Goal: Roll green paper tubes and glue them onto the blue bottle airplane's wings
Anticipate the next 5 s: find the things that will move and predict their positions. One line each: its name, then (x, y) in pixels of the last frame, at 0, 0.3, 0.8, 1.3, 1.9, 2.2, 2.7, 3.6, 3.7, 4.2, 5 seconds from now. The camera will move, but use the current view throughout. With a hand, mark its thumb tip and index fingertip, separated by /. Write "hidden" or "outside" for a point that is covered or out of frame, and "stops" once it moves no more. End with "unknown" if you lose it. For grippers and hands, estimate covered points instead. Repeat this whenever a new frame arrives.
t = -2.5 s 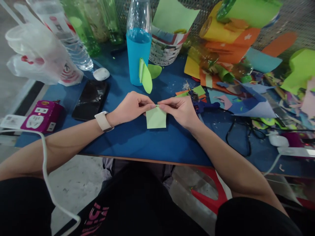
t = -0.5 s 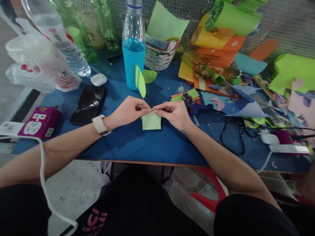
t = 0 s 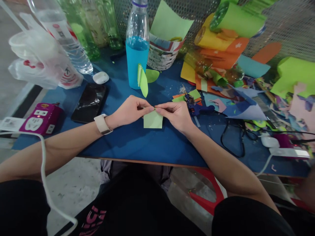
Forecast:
small light green paper sheet / tube: (153, 119) (152, 120) (153, 119) (152, 119) (152, 119) (153, 118) (153, 116) (152, 115) (152, 115) (152, 114) (153, 113)
left hand: (156, 109)/(151, 115) (155, 109)/(152, 114) (155, 110)/(153, 113) (155, 109)/(151, 114) (155, 111)/(153, 114) (156, 110)/(154, 113) (154, 109)/(153, 113) (154, 108)/(154, 111) (154, 109)/(154, 111) (154, 107)/(154, 110) (154, 109)/(154, 112)

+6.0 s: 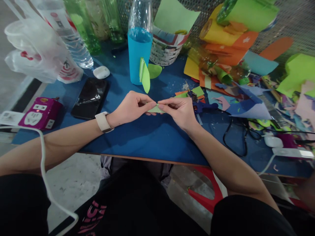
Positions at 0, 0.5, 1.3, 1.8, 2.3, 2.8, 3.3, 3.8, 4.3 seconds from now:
small light green paper sheet / tube: (156, 109) (157, 107) (156, 106) (157, 107) (162, 121) (159, 112) (158, 105) (157, 108) (156, 110)
left hand: (162, 106)/(157, 109) (162, 106)/(158, 107) (162, 106)/(159, 108) (162, 107)/(158, 108) (162, 123)/(161, 124) (160, 112)/(160, 115) (160, 105)/(157, 107) (161, 109)/(157, 107) (159, 111)/(158, 109)
right hand: (156, 107)/(157, 104) (156, 107)/(157, 103) (156, 108)/(157, 104) (155, 108)/(157, 105) (180, 86)/(180, 89) (157, 106)/(157, 105) (157, 105)/(159, 103) (155, 108)/(157, 108) (154, 111)/(158, 104)

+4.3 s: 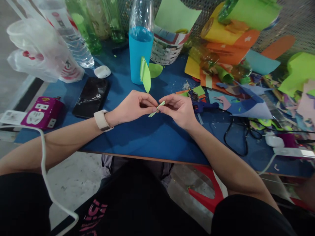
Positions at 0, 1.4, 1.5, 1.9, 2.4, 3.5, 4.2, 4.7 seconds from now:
dark blue hot glue gun: (198, 104) (205, 92) (206, 91) (203, 96) (209, 84) (186, 106) (186, 105) (189, 102)
right hand: (155, 110)/(159, 104) (207, 101)/(205, 90) (204, 101)/(205, 90) (199, 100)/(199, 93) (200, 91)/(197, 98) (178, 114)/(184, 119) (177, 113)/(185, 118) unknown

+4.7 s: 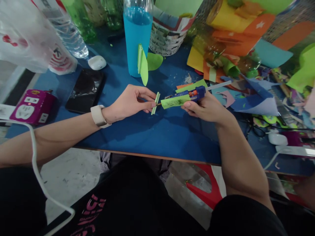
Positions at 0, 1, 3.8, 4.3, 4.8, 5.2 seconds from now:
dark blue hot glue gun: (190, 96) (196, 89) stops

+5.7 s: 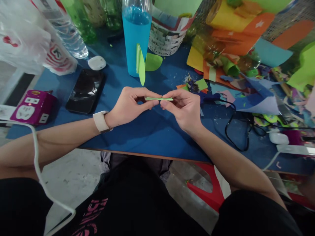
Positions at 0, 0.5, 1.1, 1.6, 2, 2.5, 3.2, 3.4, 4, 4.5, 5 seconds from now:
small light green paper sheet / tube: (159, 99) (159, 99) (159, 99) (159, 98) (162, 95) (162, 97) (162, 98) (161, 98) (164, 97) (162, 100) (157, 109)
left hand: (163, 102)/(163, 101) (167, 103)/(164, 104) (165, 102)/(164, 103) (162, 100)/(159, 100) (160, 97)/(157, 96) (162, 104)/(163, 97) (162, 101)/(161, 100) (161, 101)/(159, 101) (158, 101)/(155, 101) (158, 102)/(157, 104) (165, 100)/(161, 103)
right hand: (159, 102)/(163, 99) (160, 101)/(163, 97) (161, 100)/(164, 98) (162, 101)/(165, 97) (166, 98)/(167, 96) (165, 100)/(167, 96) (164, 101)/(167, 97) (163, 102)/(166, 98) (164, 98)/(167, 95) (163, 100)/(165, 98) (157, 111)/(158, 111)

